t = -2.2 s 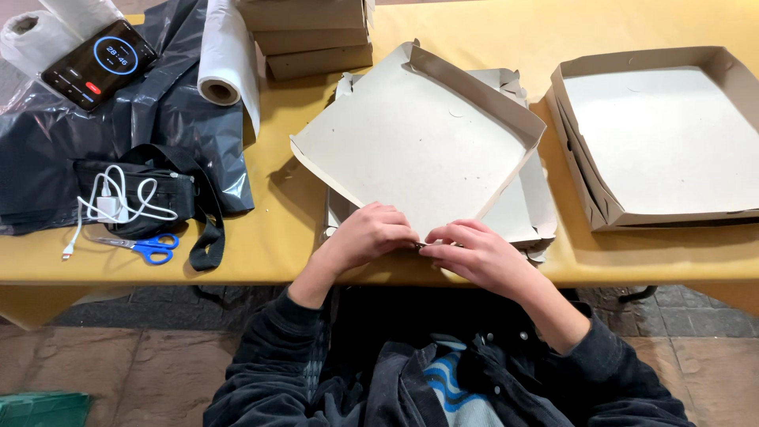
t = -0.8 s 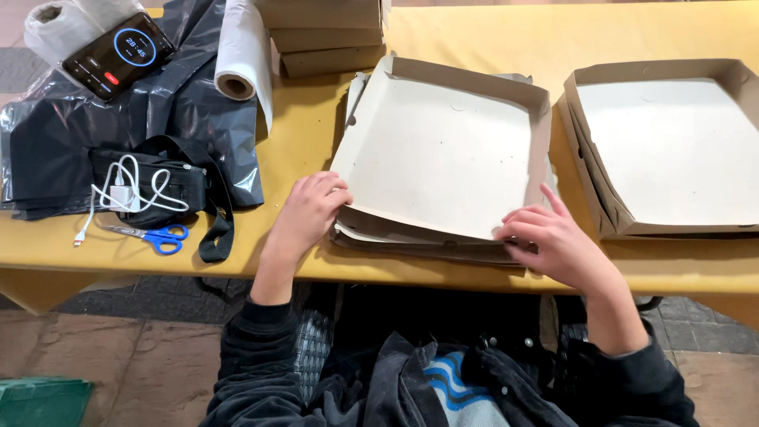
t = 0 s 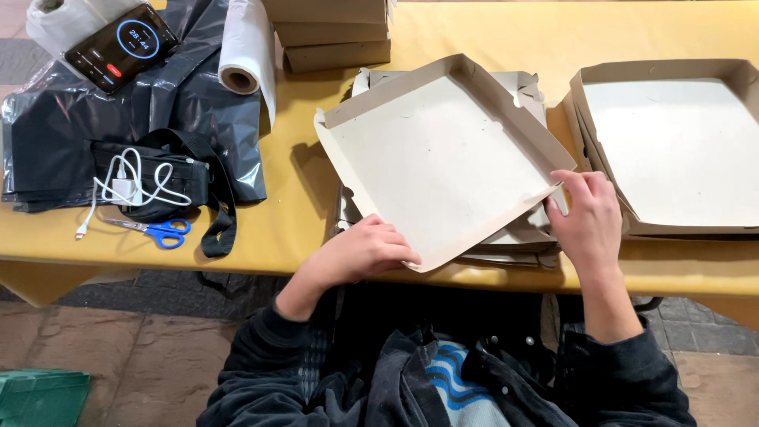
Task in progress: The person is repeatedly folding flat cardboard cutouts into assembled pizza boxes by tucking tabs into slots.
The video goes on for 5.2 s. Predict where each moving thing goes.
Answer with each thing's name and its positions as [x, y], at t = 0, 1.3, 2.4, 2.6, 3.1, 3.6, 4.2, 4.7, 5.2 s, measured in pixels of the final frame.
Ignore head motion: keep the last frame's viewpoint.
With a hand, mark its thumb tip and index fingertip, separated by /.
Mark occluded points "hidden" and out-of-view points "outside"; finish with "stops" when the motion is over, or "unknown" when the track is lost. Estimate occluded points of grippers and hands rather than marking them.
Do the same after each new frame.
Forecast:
cardboard pizza box tray: [441, 164] [441, 149] [444, 150] [442, 148] [442, 155] [438, 162] stops
left hand: [406, 261]/[415, 264] [410, 234]/[430, 225] [409, 228]/[435, 210] [410, 226]/[435, 215] [414, 248]/[413, 240] [405, 230]/[401, 227] [415, 236]/[408, 233] [414, 236]/[408, 233] [415, 243]/[412, 237]
right hand: [556, 202]/[555, 176] [429, 262]/[417, 251] [416, 248]/[409, 236] [416, 250]/[411, 239] [415, 257]/[416, 248] [430, 269]/[422, 250] [438, 281]/[430, 261] [436, 277]/[433, 260] [434, 272]/[428, 259]

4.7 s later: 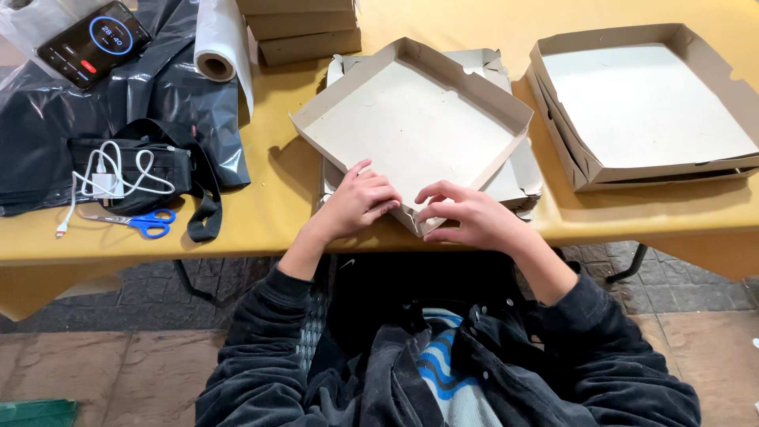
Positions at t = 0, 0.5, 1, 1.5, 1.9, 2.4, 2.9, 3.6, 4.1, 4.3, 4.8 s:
cardboard pizza box tray: [412, 133] [412, 132] [414, 131] [418, 133] [421, 136] [430, 141] [436, 137] [416, 134] stops
left hand: [400, 206]/[395, 204] [401, 211]/[398, 207] [402, 212]/[400, 208] [397, 212]/[394, 206] [395, 217]/[400, 192] [344, 201]/[347, 184] [366, 222]/[364, 219] [408, 226]/[429, 208] [402, 228]/[420, 206] [404, 226]/[422, 198] [403, 228]/[427, 187]
right hand: [425, 239]/[421, 222] [422, 232]/[415, 220] [422, 240]/[418, 229] [422, 233]/[423, 218] [442, 235]/[436, 223] [501, 226]/[490, 220] [547, 191]/[533, 192] [484, 183]/[476, 158] [423, 241]/[412, 231] [420, 235]/[410, 226] [409, 228]/[406, 217]

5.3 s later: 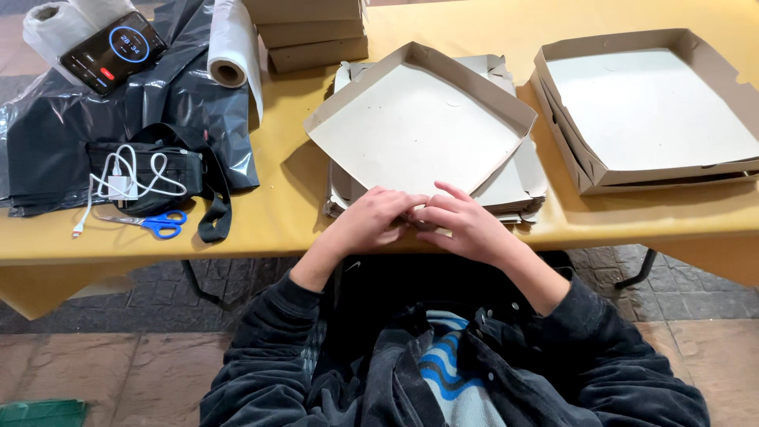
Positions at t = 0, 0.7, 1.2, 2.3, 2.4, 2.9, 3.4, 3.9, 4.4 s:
cardboard pizza box tray: [419, 132] [428, 144] [434, 150] [436, 142] [436, 142] [409, 157] [485, 121] [650, 55] [722, 64]
left hand: [407, 227]/[429, 199] [379, 213]/[379, 202] [377, 245]/[381, 237] [412, 226]/[410, 214] [411, 226]/[408, 216] [391, 233]/[364, 222] [438, 220]/[422, 215] [558, 133]/[542, 140] [629, 112]/[624, 118]
right hand: [414, 236]/[411, 218] [487, 228]/[481, 219] [542, 192]/[541, 193] [430, 235]/[425, 222] [435, 231]/[434, 219] [507, 186]/[516, 176] [591, 137]/[595, 141] outside outside

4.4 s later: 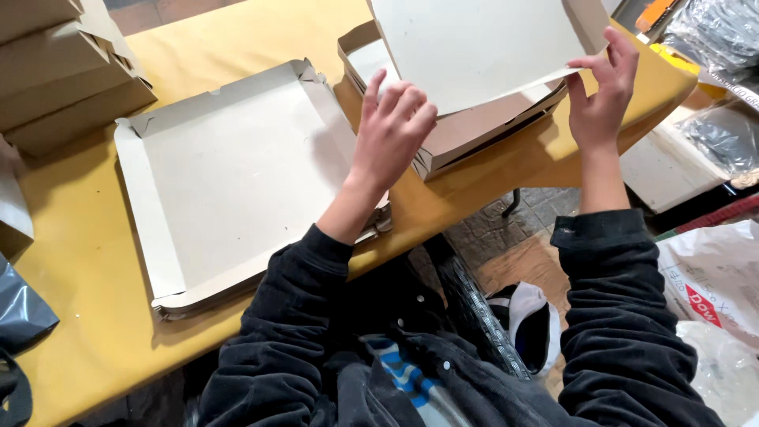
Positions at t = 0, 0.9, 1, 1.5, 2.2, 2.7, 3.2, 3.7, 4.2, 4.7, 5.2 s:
cardboard pizza box tray: [486, 36] [458, 71] [459, 69] [461, 75] stops
left hand: [427, 107]/[424, 115] [442, 145]/[433, 138] [439, 144]/[430, 139] [412, 158]/[408, 136] [319, 243]/[312, 225] [285, 243]/[282, 244] [257, 233]/[257, 229] [264, 234]/[265, 230] [273, 232]/[275, 230] [230, 285]/[231, 266] [178, 296]/[179, 294]
right hand: [574, 65]/[569, 63] [555, 88]/[572, 56] [554, 88]/[576, 55] [550, 98]/[559, 71] [372, 216]/[365, 212] [369, 221]/[355, 195] [378, 191]/[365, 174] [352, 172]/[351, 159] [346, 188]/[344, 177] [357, 189]/[352, 182] [358, 190]/[358, 186]

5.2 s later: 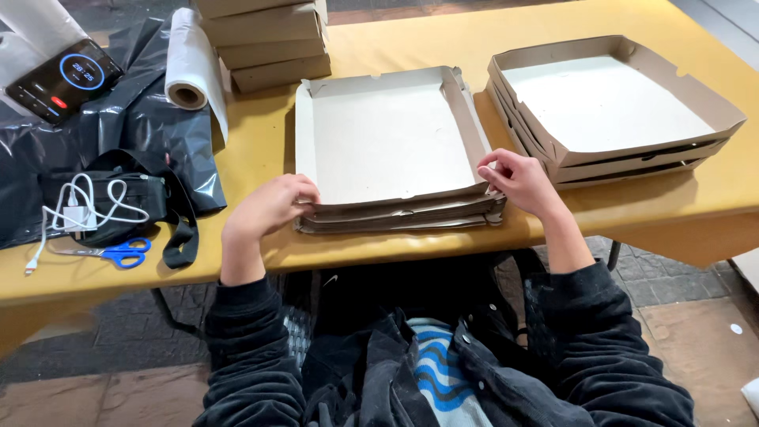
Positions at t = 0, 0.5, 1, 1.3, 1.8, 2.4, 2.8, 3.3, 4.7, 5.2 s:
cardboard pizza box tray: [390, 140] [378, 137] [375, 122] [374, 119] [374, 116] [378, 116] [384, 118] [404, 123] [399, 83] [409, 43]
left hand: [312, 213]/[314, 212] [388, 227]/[392, 229] [412, 211]/[414, 195] [407, 215]/[422, 184] [407, 215]/[426, 175] [400, 195]/[415, 180] [372, 179]/[374, 176] [304, 176]/[322, 170] [418, 161]/[420, 158] [428, 87]/[426, 82]
right hand: [483, 173]/[482, 170] [465, 180]/[468, 151] [414, 213]/[404, 207] [409, 204]/[407, 200] [407, 200]/[406, 199] [414, 196]/[414, 183] [420, 189]/[429, 183] [476, 151]/[493, 166] [460, 80]/[463, 67] [445, 118]/[440, 87]

